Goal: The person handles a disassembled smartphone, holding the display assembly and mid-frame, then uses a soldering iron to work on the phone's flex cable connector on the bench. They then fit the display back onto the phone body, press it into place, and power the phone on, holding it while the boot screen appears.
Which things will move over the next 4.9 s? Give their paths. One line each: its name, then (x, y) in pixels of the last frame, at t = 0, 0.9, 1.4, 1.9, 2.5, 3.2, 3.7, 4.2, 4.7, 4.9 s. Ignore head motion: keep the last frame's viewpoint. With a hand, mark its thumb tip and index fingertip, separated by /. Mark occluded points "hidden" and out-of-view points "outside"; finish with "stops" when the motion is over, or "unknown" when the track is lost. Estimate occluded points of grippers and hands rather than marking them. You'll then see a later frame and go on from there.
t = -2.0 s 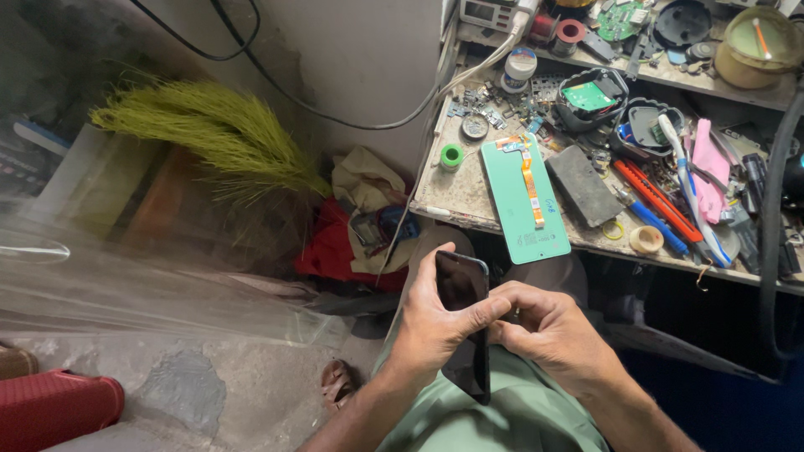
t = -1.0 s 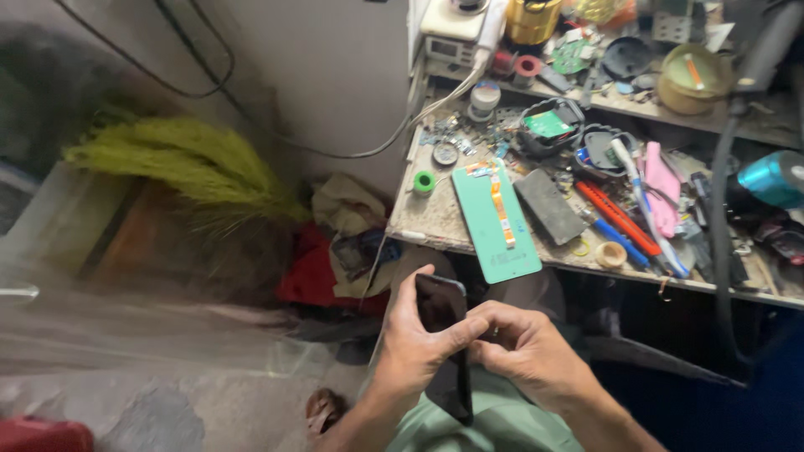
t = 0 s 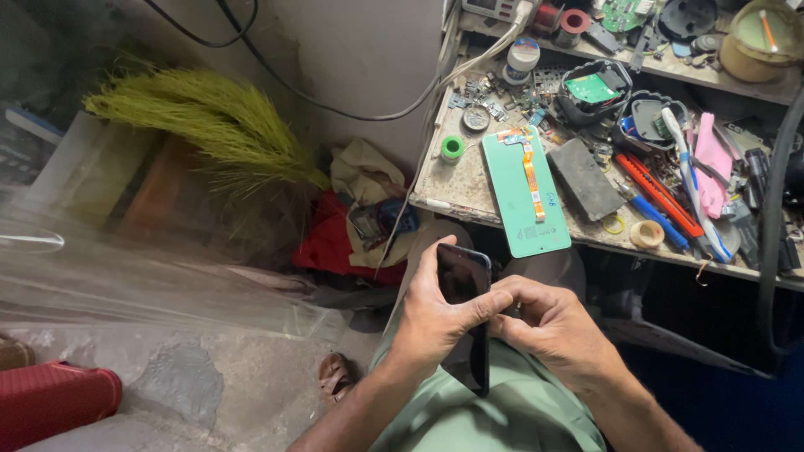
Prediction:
black smartphone: (465, 319) (471, 302) (466, 292) (458, 278) (462, 286) (432, 294) (428, 289) stops
left hand: (501, 299)/(456, 241) (455, 280)/(444, 238) (447, 297)/(447, 265) (441, 282)/(441, 255) (432, 278)/(443, 263) (377, 271)/(469, 268) (368, 268)/(461, 265) stops
right hand: (494, 323)/(489, 317) (506, 309)/(490, 284) (505, 304)/(486, 273) (501, 325)/(482, 298) (506, 333)/(487, 305) (481, 336)/(459, 311) (472, 354)/(460, 339) (470, 353)/(456, 340) (448, 365)/(450, 353) (468, 343)/(456, 342)

